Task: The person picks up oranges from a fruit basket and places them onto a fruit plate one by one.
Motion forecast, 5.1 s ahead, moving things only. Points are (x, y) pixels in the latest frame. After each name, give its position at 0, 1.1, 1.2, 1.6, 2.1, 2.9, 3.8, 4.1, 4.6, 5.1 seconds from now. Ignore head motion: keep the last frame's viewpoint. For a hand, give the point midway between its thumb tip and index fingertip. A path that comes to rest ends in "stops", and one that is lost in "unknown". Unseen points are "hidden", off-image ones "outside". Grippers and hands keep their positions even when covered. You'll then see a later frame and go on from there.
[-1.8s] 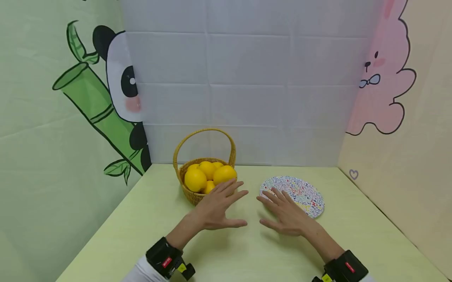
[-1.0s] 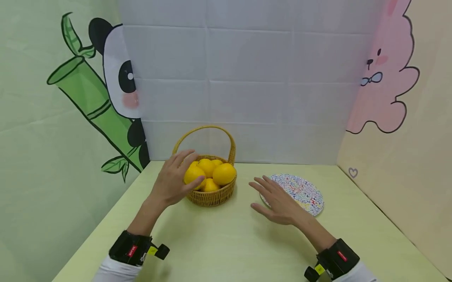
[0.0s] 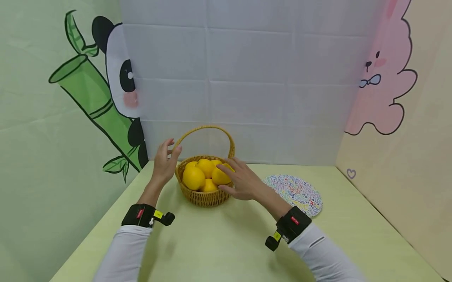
orange: (222, 175) (222, 175) (223, 175) (226, 175) (241, 171) (278, 171) (283, 174) stops
wicker basket with handle: (206, 183) (207, 184) (207, 185) (208, 186) (215, 184) (215, 184) (207, 188) stops
left hand: (172, 142) (176, 154) (175, 156) (176, 160) (182, 159) (182, 159) (175, 161) stops
right hand: (212, 176) (211, 177) (212, 178) (214, 178) (230, 172) (267, 172) (272, 171) stops

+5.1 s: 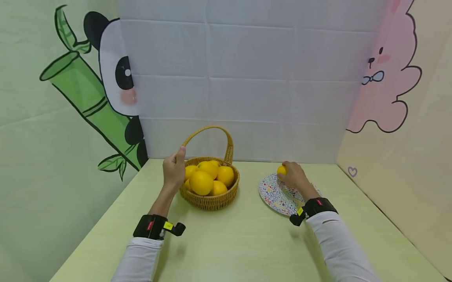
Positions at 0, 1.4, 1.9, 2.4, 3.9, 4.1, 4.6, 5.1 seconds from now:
right hand: (274, 168) (269, 171) (269, 169) (269, 169) (238, 178) (230, 178) (208, 184) (195, 185)

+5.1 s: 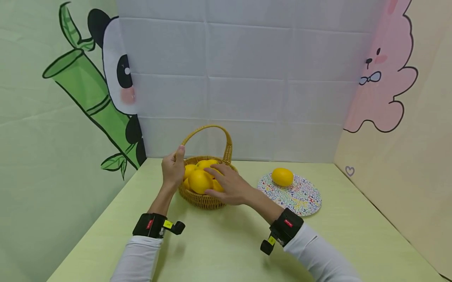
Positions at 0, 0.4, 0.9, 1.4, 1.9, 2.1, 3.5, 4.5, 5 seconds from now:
orange: (201, 182) (201, 182) (199, 181) (200, 181) (200, 180) (200, 180) (227, 181) (265, 171) (283, 167)
right hand: (200, 181) (194, 179) (187, 180) (187, 180) (187, 180) (188, 179) (213, 179) (251, 169) (270, 163)

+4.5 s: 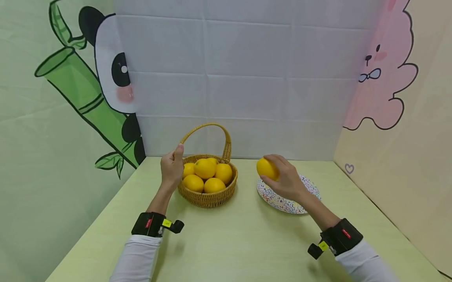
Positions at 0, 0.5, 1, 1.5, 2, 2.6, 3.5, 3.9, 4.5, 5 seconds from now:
orange: (268, 168) (285, 164) (299, 163) (303, 165) (301, 168) (301, 172) stops
right hand: (256, 167) (274, 161) (289, 159) (294, 160) (292, 162) (292, 165) (294, 168) (293, 167) (295, 167) (292, 161)

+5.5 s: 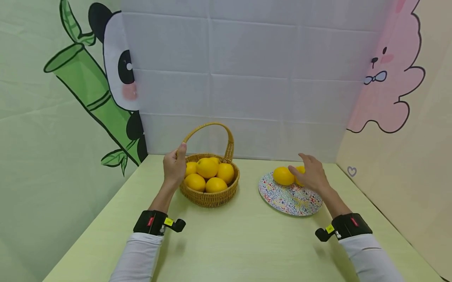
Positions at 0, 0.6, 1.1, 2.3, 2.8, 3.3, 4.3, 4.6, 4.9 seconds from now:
right hand: (288, 161) (270, 162) (251, 163) (210, 167) (200, 165) (194, 162) (194, 165) stops

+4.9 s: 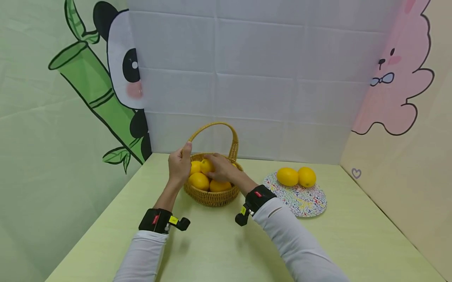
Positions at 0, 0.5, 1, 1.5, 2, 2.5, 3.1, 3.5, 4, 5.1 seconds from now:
orange: (210, 166) (212, 165) (217, 162) (221, 165) (231, 168) (244, 171) (265, 168) (271, 170) (271, 175) (269, 185)
right hand: (199, 165) (202, 163) (208, 160) (211, 163) (221, 167) (236, 169) (255, 167) (260, 169) (260, 173) (257, 184)

